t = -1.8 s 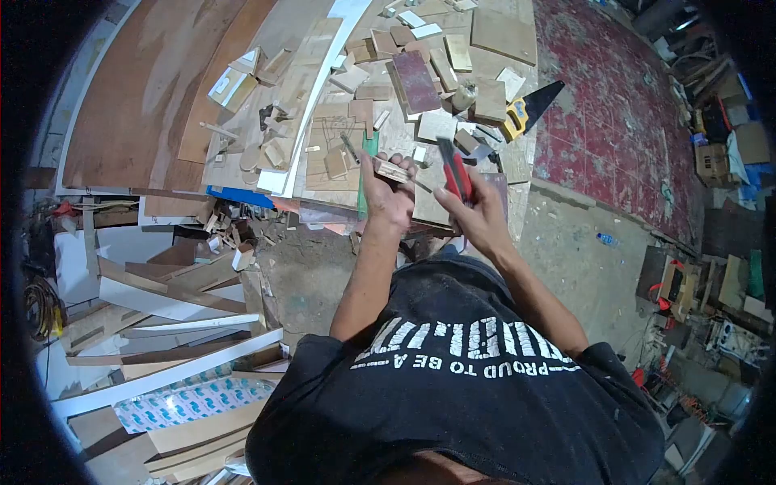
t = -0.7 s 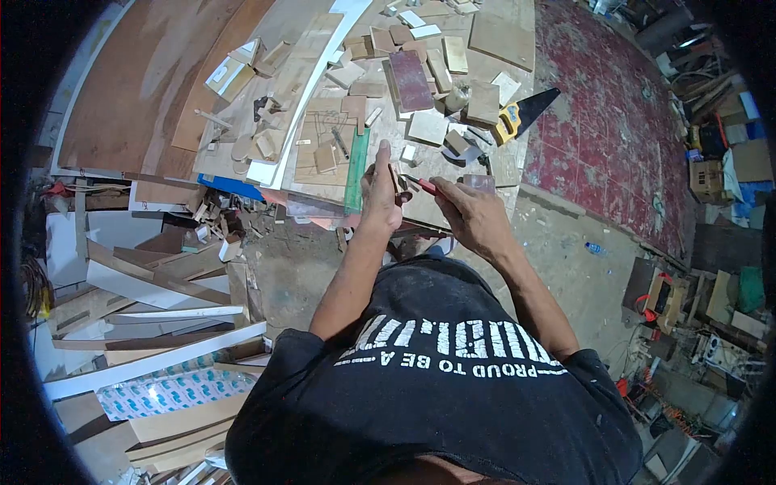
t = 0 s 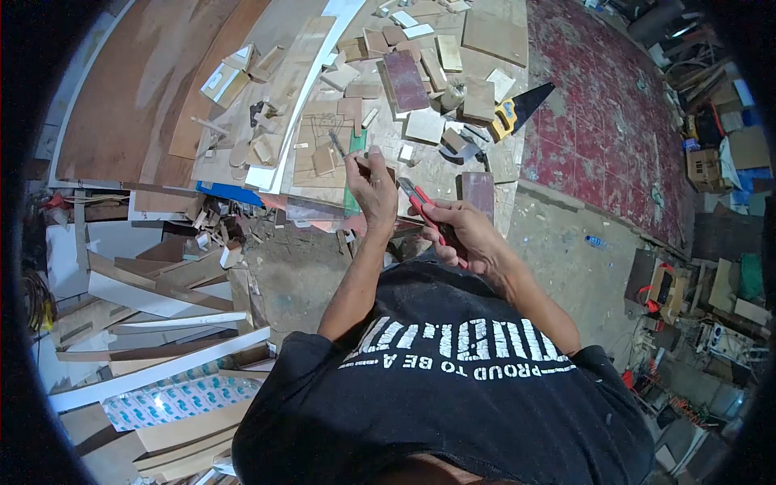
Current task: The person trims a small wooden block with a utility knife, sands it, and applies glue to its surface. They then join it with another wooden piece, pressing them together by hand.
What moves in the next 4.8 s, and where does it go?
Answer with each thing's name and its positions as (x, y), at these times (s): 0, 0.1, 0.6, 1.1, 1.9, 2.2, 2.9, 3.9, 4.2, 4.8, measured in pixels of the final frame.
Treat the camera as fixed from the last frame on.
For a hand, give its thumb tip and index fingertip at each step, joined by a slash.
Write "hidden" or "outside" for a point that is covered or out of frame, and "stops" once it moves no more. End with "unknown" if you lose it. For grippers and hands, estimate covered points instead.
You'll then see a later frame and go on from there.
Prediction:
red utility knife: (424, 206) (424, 211) (421, 198) (411, 200) (437, 195) (430, 181) (444, 199) stops
palm-sized plywood block: (386, 172) (384, 173) (382, 178) (378, 175) (382, 201) (379, 223) (387, 195) (388, 189) (390, 188) (395, 177)
tiny wooden piece: hidden hidden hidden hidden hidden hidden (425, 155) (450, 179) (416, 170) (420, 164)
left hand: (377, 149)/(374, 160) (372, 150)/(374, 160) (365, 149)/(374, 161) (358, 152)/(366, 163) (376, 181)/(387, 186) (376, 207)/(384, 212) (398, 205)/(389, 180) (400, 185)/(393, 182) (394, 181)/(390, 178) (419, 178)/(417, 170)
right hand: (429, 208)/(418, 213) (426, 209)/(417, 213) (426, 210)/(422, 193) (421, 211)/(413, 217) (437, 204)/(443, 201) (430, 192)/(433, 188) (415, 157)/(421, 152) (442, 178)/(447, 174) (422, 173)/(415, 163) (431, 178)/(424, 152)

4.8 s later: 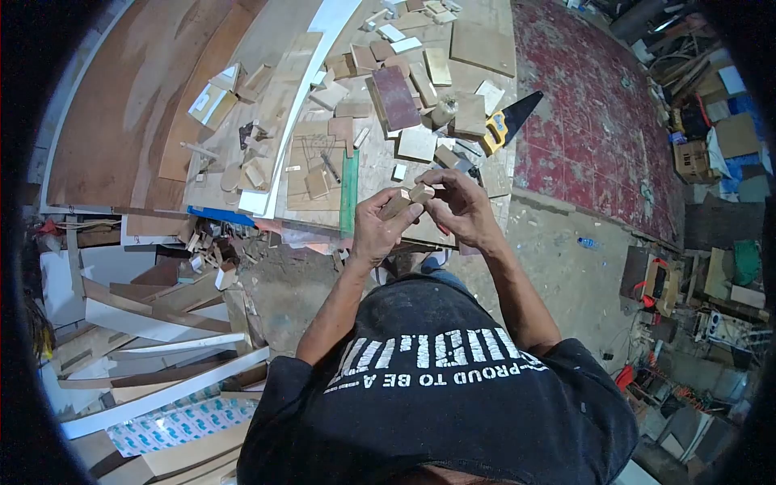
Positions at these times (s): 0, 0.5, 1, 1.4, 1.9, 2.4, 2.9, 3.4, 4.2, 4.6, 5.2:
palm-sized plywood block: (395, 206) (413, 219) (447, 209) (472, 191) (483, 177) (453, 166) (436, 172) (441, 179) (441, 179) (426, 178) (415, 181)
tiny wooden piece: (421, 193) (425, 192) (456, 178) (490, 161) (486, 141) (466, 139) (440, 141) (452, 149) (447, 152) (429, 150) (418, 151)
left hand: (420, 207)/(417, 198) (421, 201)/(425, 199) (432, 191)/(455, 183) (457, 177)/(480, 167) (473, 160)/(496, 161) (459, 162)/(452, 142) (437, 165)/(434, 145) (447, 170)/(442, 153) (443, 161)/(442, 153) (425, 155)/(431, 160) (419, 160)/(420, 160)
right hand: (432, 207)/(424, 181) (440, 203)/(432, 180) (465, 186)/(457, 169) (500, 169)/(494, 148) (493, 159)/(489, 132) (470, 152)/(472, 131) (457, 147)/(448, 134) (463, 154)/(461, 141) (460, 155)/(455, 141) (446, 146)/(434, 133) (425, 156)/(418, 144)

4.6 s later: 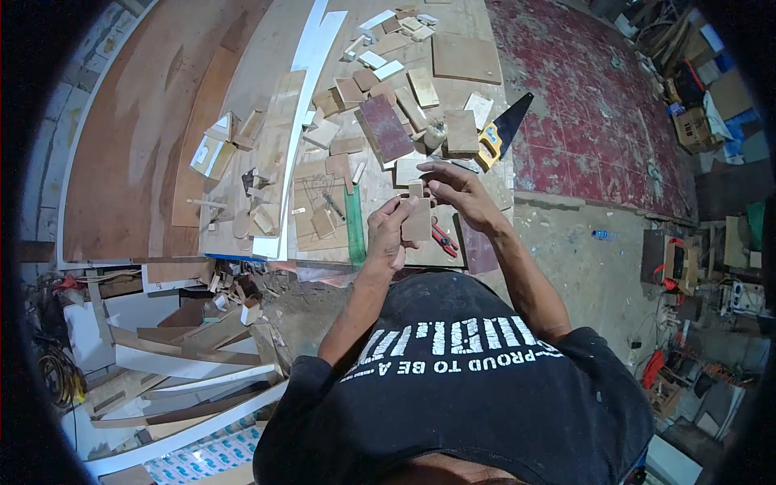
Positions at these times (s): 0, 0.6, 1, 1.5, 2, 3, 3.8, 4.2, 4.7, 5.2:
palm-sized plywood block: (416, 219) (407, 223) (400, 229) (404, 243) (394, 237) (382, 229) stops
tiny wooden piece: (416, 190) (407, 191) (402, 200) (415, 221) (492, 234) hidden hidden hidden hidden hidden
left hand: (412, 197)/(420, 198) (408, 201)/(411, 199) (402, 209)/(404, 205) (408, 237)/(409, 226) (404, 230)/(393, 211) (473, 266)/(466, 230) (473, 264)/(465, 228) (472, 269)/(465, 234) (474, 263)/(464, 232) (473, 261)/(465, 230)
right hand: (432, 184)/(419, 171) (414, 196)/(406, 184) (410, 203)/(404, 190) (430, 219)/(429, 216) (491, 236)/(495, 226) (480, 244)/(482, 232) (476, 228)/(478, 220) (470, 216)/(470, 210) (476, 236)/(471, 227) (483, 247)/(476, 238)

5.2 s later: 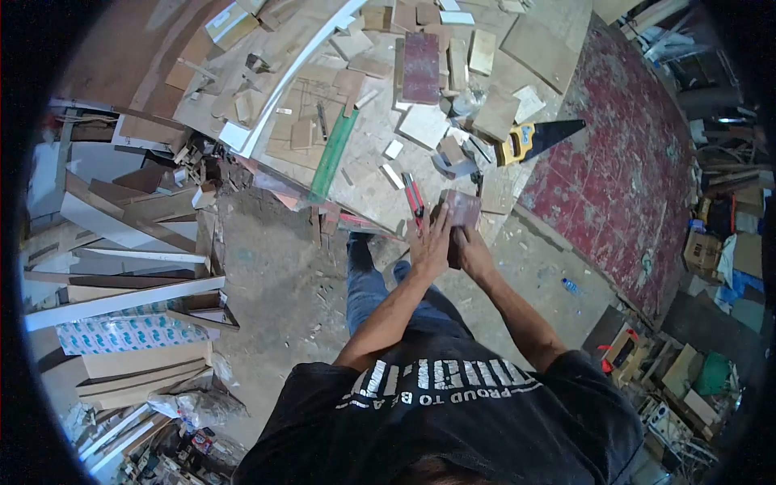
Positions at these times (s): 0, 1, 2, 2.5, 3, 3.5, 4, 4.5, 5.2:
palm-sized plywood block: (360, 167) (378, 176) (525, 247) (540, 247) (514, 241) (528, 254) (525, 252) (527, 261) (520, 254)
maroon sanding block: (457, 223) (450, 224) (539, 236) (562, 250) (529, 270) (553, 288) (546, 302) (566, 247) (542, 252)
left hand: (439, 249)/(447, 213) (384, 189)/(376, 159) (546, 244)/(539, 237) (562, 246)/(552, 241) (538, 231)/(529, 231) (539, 278)/(546, 257) (534, 275)/(545, 261) (529, 283)/(542, 265) (523, 268)/(540, 255)
right hand: (457, 240)/(455, 227) (453, 211)/(473, 205) (549, 238)/(532, 212) (570, 247)/(568, 212) (537, 260)/(543, 226) (560, 279)/(561, 240) (560, 288)/(552, 249) (578, 232)/(551, 219) (557, 232)/(537, 214)

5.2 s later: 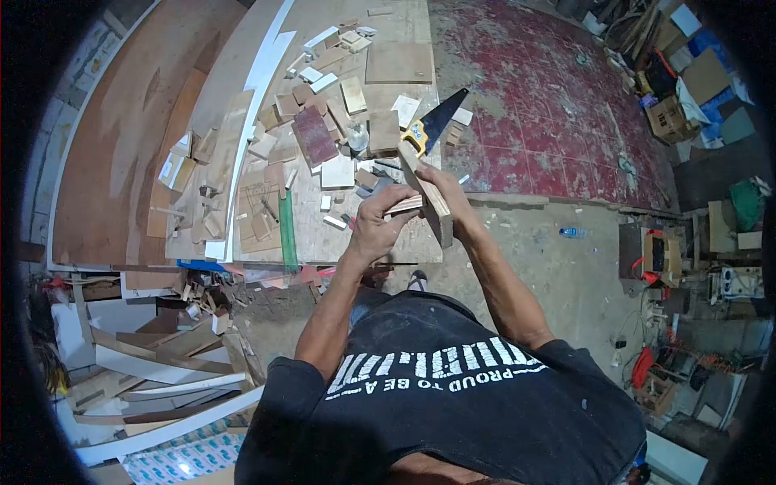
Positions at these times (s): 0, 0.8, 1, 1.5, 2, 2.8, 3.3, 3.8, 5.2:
palm-sized plywood block: (405, 205) (400, 192) (399, 199) (402, 197) (403, 205) (388, 202) (376, 199) (365, 197) (259, 299)
maroon sanding block: (426, 194) (420, 185) (424, 186) (434, 207) (435, 215) (425, 193) (412, 235) (407, 194) (286, 125)
left hand: (414, 213)/(416, 195) (399, 190)/(403, 182) (409, 208)/(404, 183) (413, 218)/(411, 183) (411, 220)/(407, 186) (395, 218)/(392, 186) (396, 216)/(400, 200) (373, 190)/(367, 183) (253, 294)/(254, 289)
right hand: (425, 172)/(414, 173) (425, 181)/(419, 156) (432, 180)/(422, 157) (437, 203)/(432, 178) (434, 199)/(426, 186) (425, 172)/(413, 174) (399, 199)/(395, 187) (415, 184)/(401, 172) (294, 139)/(302, 113)

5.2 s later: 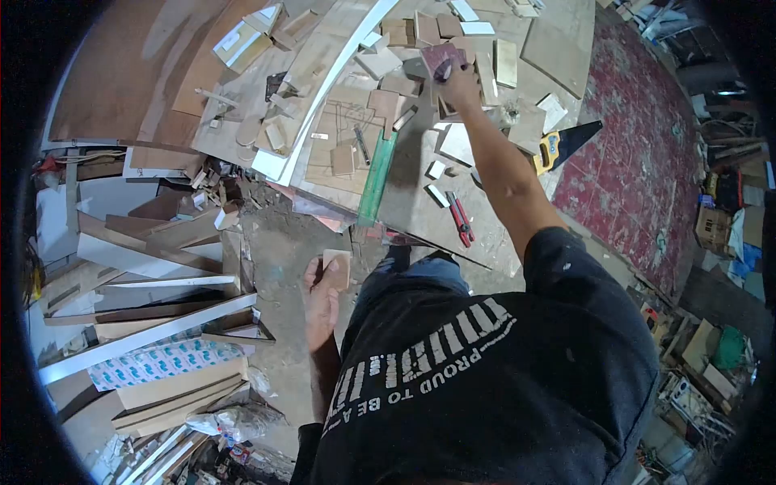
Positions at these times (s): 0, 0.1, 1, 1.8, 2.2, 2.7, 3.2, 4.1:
palm-sized plywood block: (336, 268) (334, 265) (493, 207) (530, 227) (532, 222) (538, 212) (526, 204) (526, 216)
tiny wooden piece: (444, 73) (446, 73) (531, 192) (554, 206) (559, 200) (570, 185) (567, 181) (554, 190)
maroon sanding block: (446, 67) (443, 70) (467, 83) stops
left hand: (333, 264)/(329, 251) (329, 260)/(325, 246) (509, 209)/(502, 180) (543, 215)/(545, 193) (544, 205)/(547, 178) (538, 181)/(557, 176) (527, 168)/(541, 183) (527, 183)/(548, 191)
right hand: (433, 79)/(455, 56) (441, 81)/(458, 60) (535, 199)/(538, 184) (561, 217)/(564, 196) (568, 208)/(569, 184) (576, 200)/(579, 175) (560, 209)/(575, 169) (566, 200)/(562, 179)

